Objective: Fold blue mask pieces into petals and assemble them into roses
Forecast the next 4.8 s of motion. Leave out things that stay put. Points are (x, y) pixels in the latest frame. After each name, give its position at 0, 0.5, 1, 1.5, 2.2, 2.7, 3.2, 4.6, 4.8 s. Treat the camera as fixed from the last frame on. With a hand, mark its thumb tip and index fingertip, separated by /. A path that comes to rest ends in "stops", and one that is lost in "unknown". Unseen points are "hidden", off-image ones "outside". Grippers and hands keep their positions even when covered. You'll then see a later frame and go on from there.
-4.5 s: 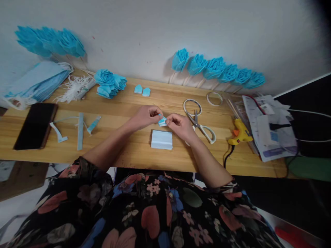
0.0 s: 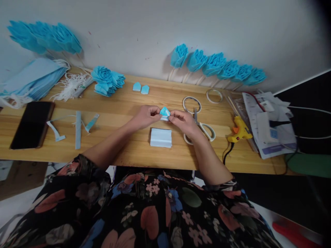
folded blue mask petal: (164, 114) (165, 112) (164, 111) (167, 110) (167, 112) (167, 111) (169, 118) (154, 89) (154, 89)
left hand: (160, 116)/(157, 119) (160, 115)/(156, 118) (165, 118)/(164, 119) (162, 117)/(160, 120) (164, 118)/(159, 119) (164, 116)/(157, 119) (166, 119)/(159, 126) (145, 99)/(150, 99) (148, 102)/(152, 98)
right hand: (168, 118)/(168, 120) (168, 117)/(169, 121) (166, 118)/(170, 121) (169, 116)/(172, 120) (164, 119)/(168, 121) (171, 113)/(167, 116) (169, 116)/(168, 113) (174, 87)/(168, 80) (192, 107)/(186, 100)

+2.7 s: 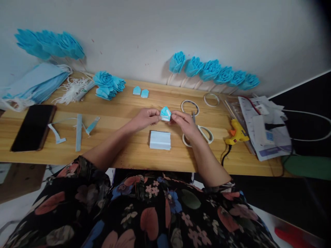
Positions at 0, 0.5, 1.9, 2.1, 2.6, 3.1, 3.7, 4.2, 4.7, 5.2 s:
folded blue mask petal: (165, 114) (168, 121) (153, 93) stops
white-handled scissors: (195, 126) (195, 126) (195, 126) (195, 126) (195, 126) (195, 127) (204, 127) (210, 125) stops
left hand: (163, 119)/(156, 122) (165, 122)/(158, 129) (144, 102)/(150, 102) (147, 106)/(152, 102) (146, 105)/(151, 100) (156, 110)/(161, 105) (153, 103)/(157, 99) (139, 96)/(140, 90) (139, 95)/(139, 89) (143, 95)/(143, 89)
right hand: (170, 116)/(166, 119) (168, 119)/(167, 116) (172, 91)/(166, 85) (190, 110)/(184, 103) (203, 135)/(197, 129) (188, 136)/(190, 128) (200, 134)/(199, 125) (206, 131)/(204, 123) (203, 130)/(200, 124) (201, 130)/(198, 125)

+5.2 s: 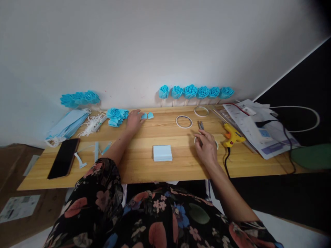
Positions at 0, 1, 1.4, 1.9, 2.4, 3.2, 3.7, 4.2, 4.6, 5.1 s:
blue and white mask piece: (162, 152) (162, 152) (162, 152) (162, 149) (162, 134) (162, 127) stops
left hand: (144, 119)/(144, 114) (160, 121)/(162, 116) (165, 136)/(168, 132) (164, 135)/(167, 134) (163, 132)/(164, 127) (164, 128)/(162, 131) (161, 125)/(161, 129) (164, 127)/(162, 130) (162, 128)/(161, 125) (162, 128)/(162, 123)
right hand: (197, 139)/(193, 135) (190, 140)/(184, 135) (166, 148)/(166, 146) (166, 145)/(167, 148) (169, 131)/(168, 131) (170, 122)/(167, 120) (167, 127)/(165, 126) (166, 127)/(167, 127) stops

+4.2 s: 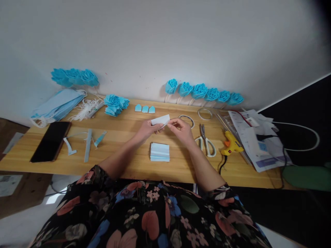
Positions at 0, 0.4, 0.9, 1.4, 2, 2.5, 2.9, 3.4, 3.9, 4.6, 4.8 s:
left hand: (165, 124)/(162, 127) (163, 125)/(162, 122) (163, 126)/(163, 120) (165, 125)/(164, 117) (162, 125)/(164, 117) (165, 123)/(164, 116) (164, 123)/(163, 127) (164, 123)/(161, 126) (162, 118)/(161, 125) (163, 121)/(161, 126) (163, 121)/(162, 126)
right hand: (168, 125)/(168, 125) (168, 125)/(168, 124) (168, 123)/(169, 124) (170, 123)/(169, 118) (167, 125)/(167, 116) stops

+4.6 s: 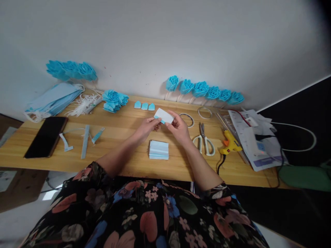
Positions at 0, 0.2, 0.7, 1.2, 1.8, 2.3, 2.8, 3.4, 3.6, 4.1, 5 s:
blue and white mask piece: (164, 116) (164, 116) (163, 116) (160, 118) (161, 116) (161, 116) (160, 119) (161, 118) (162, 117) (162, 118) (168, 123)
right hand: (165, 123)/(167, 112) (166, 122)/(168, 111) (166, 122)/(168, 111) (167, 125)/(161, 119) (166, 123)/(165, 124) (166, 124)/(165, 123) (164, 125)/(162, 126) (166, 122)/(167, 122) (167, 122)/(168, 122) (172, 117)/(170, 114) (165, 124)/(166, 120)

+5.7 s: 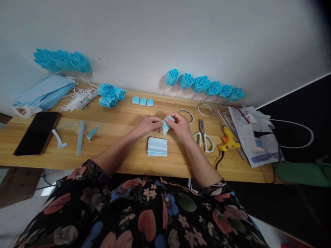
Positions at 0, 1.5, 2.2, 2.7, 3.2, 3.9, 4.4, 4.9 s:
blue and white mask piece: (167, 124) (165, 121) (167, 116) (167, 117) (167, 121) (163, 114) (163, 114) (164, 117)
left hand: (164, 123)/(162, 128) (161, 117)/(160, 122) (163, 119)/(162, 123) (164, 117)/(161, 122) (166, 121)/(161, 126) (163, 116)/(159, 121) stops
right hand: (165, 119)/(166, 118) (171, 114)/(166, 111) (167, 116)/(171, 123) (166, 117)/(169, 123) (170, 114)/(171, 122) (164, 119)/(166, 119) (165, 118)/(166, 121) (169, 113)/(166, 114)

